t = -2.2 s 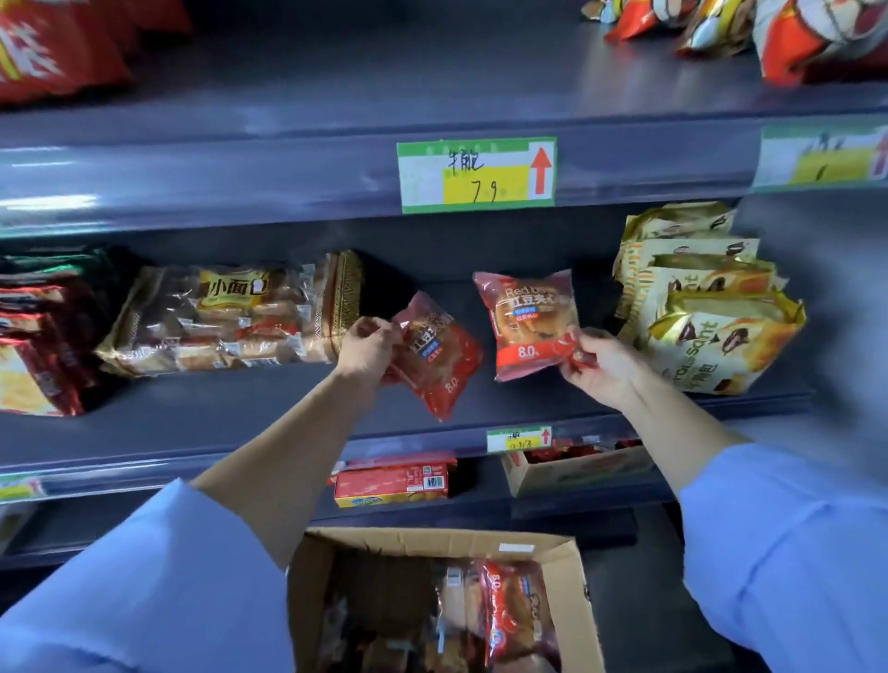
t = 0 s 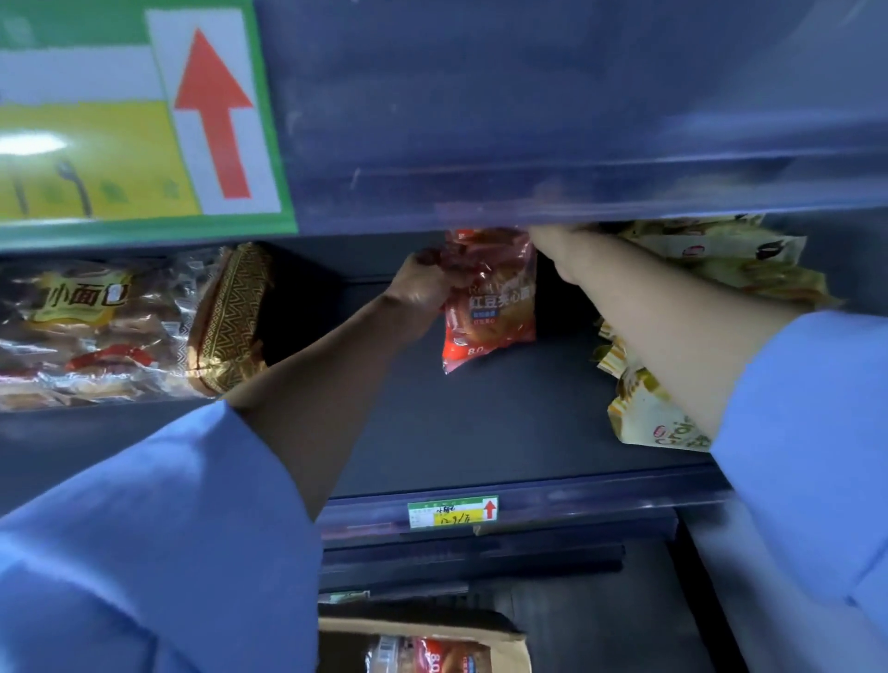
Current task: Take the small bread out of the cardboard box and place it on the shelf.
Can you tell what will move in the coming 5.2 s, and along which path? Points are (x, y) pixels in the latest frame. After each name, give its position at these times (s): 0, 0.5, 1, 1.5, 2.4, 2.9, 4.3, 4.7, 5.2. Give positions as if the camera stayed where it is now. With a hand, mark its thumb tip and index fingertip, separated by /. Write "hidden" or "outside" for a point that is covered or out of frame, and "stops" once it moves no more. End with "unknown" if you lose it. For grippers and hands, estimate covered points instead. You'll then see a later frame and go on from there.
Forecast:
red bean bun packet: (486, 241) (487, 229) (497, 222) stops
red bean bun packet: (488, 308) (504, 298) (507, 286) stops
red bean bun packet: (451, 656) (451, 656) (451, 656) (451, 656) (446, 656) outside (533, 344) (510, 370) (518, 342)
clear-wrapped milk cake: outside outside outside outside outside outside (290, 586) (374, 527) (378, 457)
left hand: (470, 292)/(484, 272) (481, 281)/(463, 259) (406, 440)/(416, 445) outside outside outside (238, 524)/(244, 539) (306, 479)/(309, 493) (314, 429)/(316, 436)
right hand: (515, 213)/(515, 218) (563, 228)/(549, 226) (453, 423)/(436, 420) outside outside/(429, 667) outside (616, 419)/(572, 418) (575, 425)/(546, 432) (562, 367)/(546, 356)

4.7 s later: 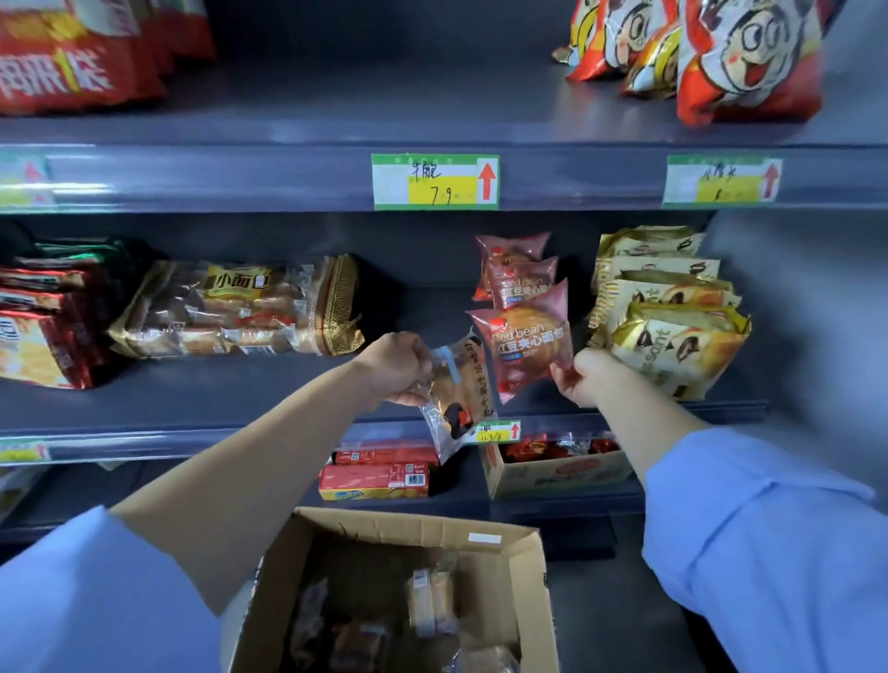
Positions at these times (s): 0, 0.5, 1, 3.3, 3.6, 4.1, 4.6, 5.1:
red bean bun packet: (527, 340) (531, 330) (529, 331) (547, 347) stops
clear-wrapped milk cake: (459, 394) (448, 376) (455, 349) (428, 269) stops
clear-wrapped milk cake: (431, 601) (431, 601) (431, 601) (416, 605) (424, 600) (422, 626) (409, 507) (407, 370)
clear-wrapped milk cake: (308, 620) (308, 620) (308, 620) (298, 634) (308, 652) (330, 599) (323, 507) (317, 433)
left hand: (421, 368)/(430, 366) (416, 352)/(423, 348) (410, 332)/(414, 321) (331, 585)/(329, 592) (324, 613)/(328, 600) (334, 571)/(343, 562) (318, 478)/(312, 469) (311, 407)/(305, 398)
right hand: (572, 365)/(554, 365) (562, 339)/(551, 335) (542, 310)/(540, 315) (411, 593)/(417, 594) (403, 599)/(446, 558) (407, 623)/(412, 625) (424, 501)/(418, 488) (424, 346)/(418, 344)

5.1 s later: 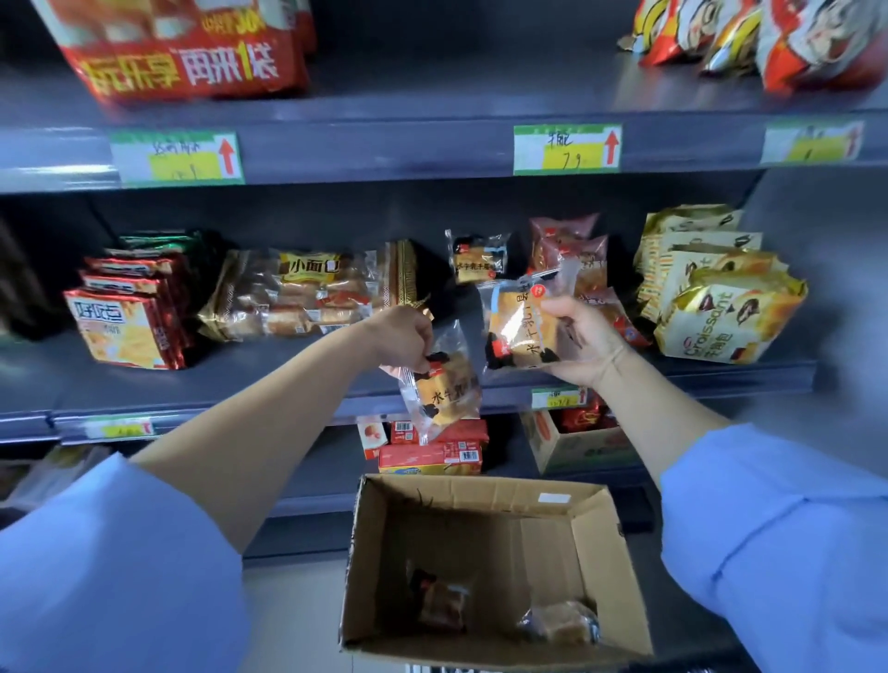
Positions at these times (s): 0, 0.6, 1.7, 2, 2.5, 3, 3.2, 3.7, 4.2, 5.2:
clear-wrapped milk cake: (523, 323) (500, 302) (480, 270) stops
clear-wrapped milk cake: (440, 384) (429, 371) (431, 350) (439, 337) (466, 314) (483, 310) (484, 314) (483, 297) stops
clear-wrapped milk cake: (561, 622) (561, 622) (561, 622) (561, 622) (561, 622) (561, 622) (561, 622) (561, 622) (563, 628) (534, 550)
clear-wrapped milk cake: (441, 601) (441, 601) (441, 601) (441, 601) (441, 601) (441, 601) (441, 601) (441, 601) (441, 601) (466, 539)
left hand: (424, 365)/(426, 354) (398, 347)/(410, 343) (408, 337)/(407, 327) (411, 329)/(409, 318) (436, 295)/(454, 292) (453, 279)/(472, 281) (448, 282)/(471, 279) (472, 440)/(481, 438) (437, 571)/(418, 569) (471, 512)/(469, 500)
right hand: (532, 304)/(529, 302) (516, 317)/(524, 289) (504, 302)/(524, 295) (517, 290)/(520, 295) (536, 288)/(523, 276) (551, 309)/(539, 302) (544, 319)/(532, 314) (513, 470)/(506, 470) (530, 601)/(541, 580) (526, 555)/(527, 519)

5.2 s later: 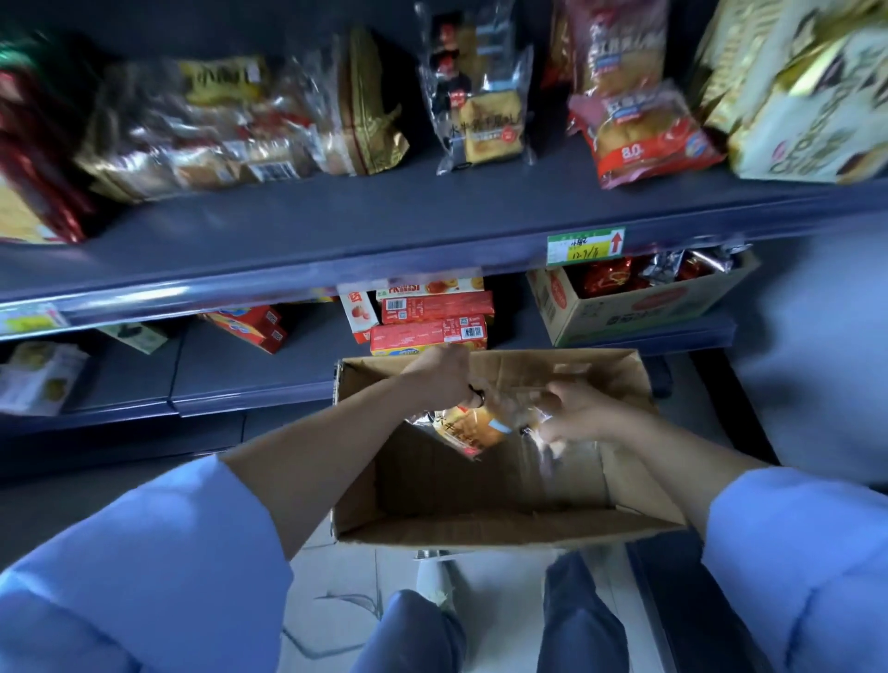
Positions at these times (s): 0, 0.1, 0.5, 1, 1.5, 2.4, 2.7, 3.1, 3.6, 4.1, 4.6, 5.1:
clear-wrapped milk cake: (547, 427) (554, 417) (647, 203) (614, 100) (568, 122) (550, 114) (532, 139) (496, 152) (493, 115) (493, 115) (496, 104) (490, 104)
clear-wrapped milk cake: (466, 423) (457, 398) (483, 173) (432, 125) (411, 152) (388, 161) (382, 170) (378, 163) (513, 156) (510, 162) (509, 139) (502, 132)
left hand: (471, 394)/(468, 380) (468, 370)/(457, 354) (472, 119)/(440, 119) (405, 82)/(373, 93) (379, 127)/(364, 138) (361, 147)/(346, 156) (345, 155)/(332, 151) (346, 171)/(327, 169) (481, 154)/(474, 147) (522, 127)/(440, 149) (467, 52)/(456, 111) (433, 32)/(472, 67)
right hand: (538, 435)/(540, 396) (549, 417)/(541, 388) (695, 172)/(643, 167) (620, 67)/(592, 58) (583, 90)/(566, 94) (557, 100)/(555, 84) (504, 136)/(502, 115) (490, 110)/(441, 87) (576, 16)/(559, 37) (527, 109)/(578, 81) (524, 24)/(507, 110) (525, 12)/(492, 89)

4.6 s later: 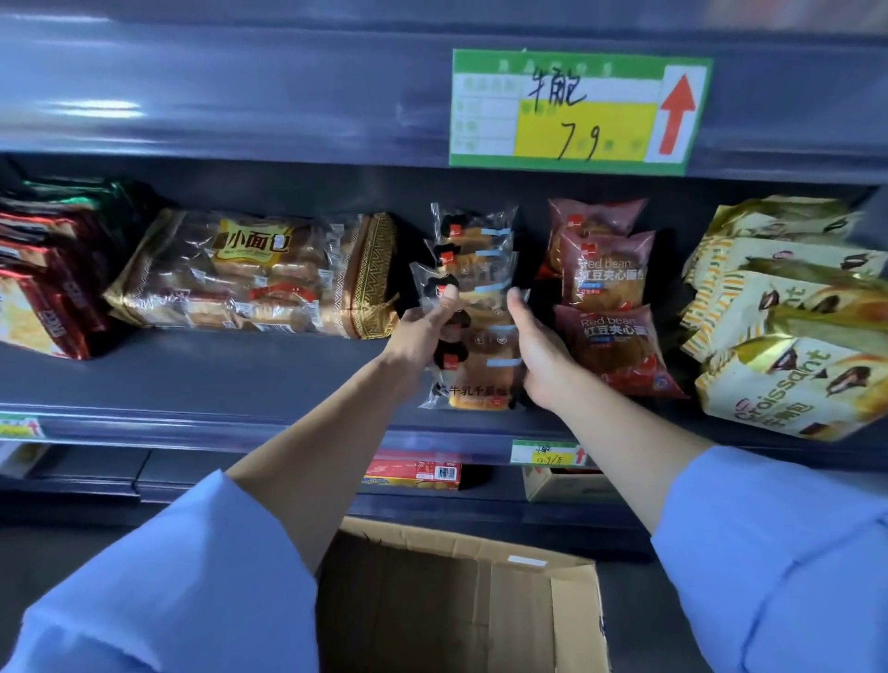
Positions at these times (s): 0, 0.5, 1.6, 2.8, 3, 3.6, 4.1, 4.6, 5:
red bean bun packet: (619, 351) (619, 351) (635, 358) (603, 331) (598, 338) (594, 346) (597, 312) (594, 314) (615, 307)
clear-wrapped milk cake: (476, 372) (471, 362) (474, 353) stops
left hand: (455, 282)/(446, 307) (431, 254)/(464, 278) (633, 337)/(624, 335) (616, 251)/(557, 261) (592, 243)/(531, 258) (597, 349)/(572, 337) (613, 329)/(572, 308) (630, 343)/(575, 318) (642, 324)/(598, 293)
right hand: (505, 275)/(493, 313) (514, 252)/(483, 291) (638, 315)/(652, 336) (663, 244)/(618, 283) (664, 261)/(642, 279) (640, 355)/(638, 356) (620, 343)/(627, 318) (619, 356)/(634, 336) (717, 353)/(701, 339)

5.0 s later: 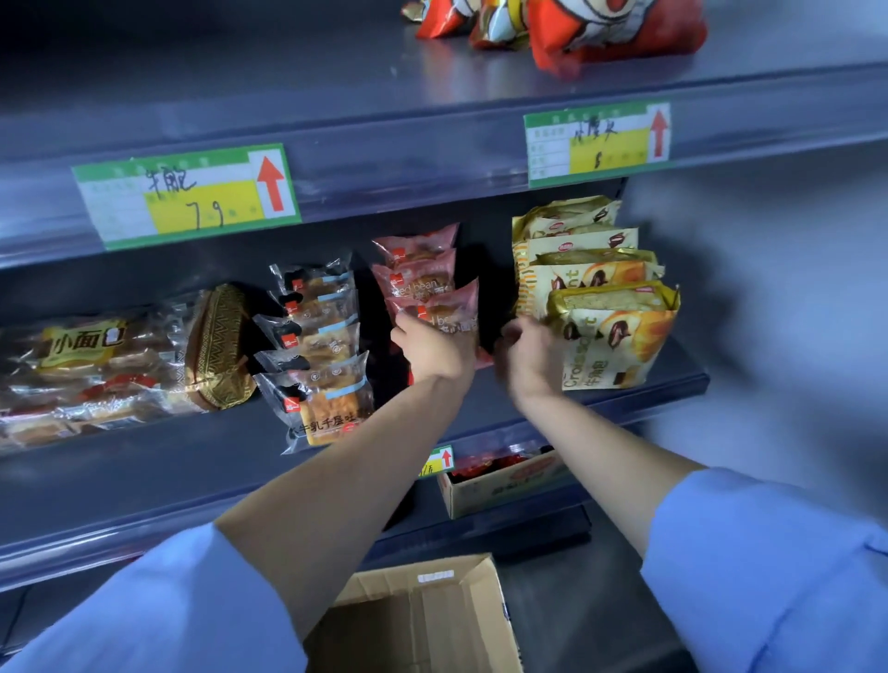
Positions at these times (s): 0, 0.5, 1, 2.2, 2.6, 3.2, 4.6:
large gold-edged bag of mini breads: (111, 368) (111, 368) (111, 368) (90, 375) (128, 367) (104, 325) (70, 329)
left hand: (448, 329)/(413, 312) (597, 346)/(556, 320) (643, 325)/(576, 295) outside (15, 394)/(22, 408) (53, 419)/(58, 399) (125, 423)/(106, 431)
right hand: (517, 338)/(508, 330) (665, 297)/(666, 326) (689, 288)/(650, 307) (101, 355)/(169, 344) (145, 348)/(223, 345) (192, 343)/(213, 321) (163, 399)/(165, 387)

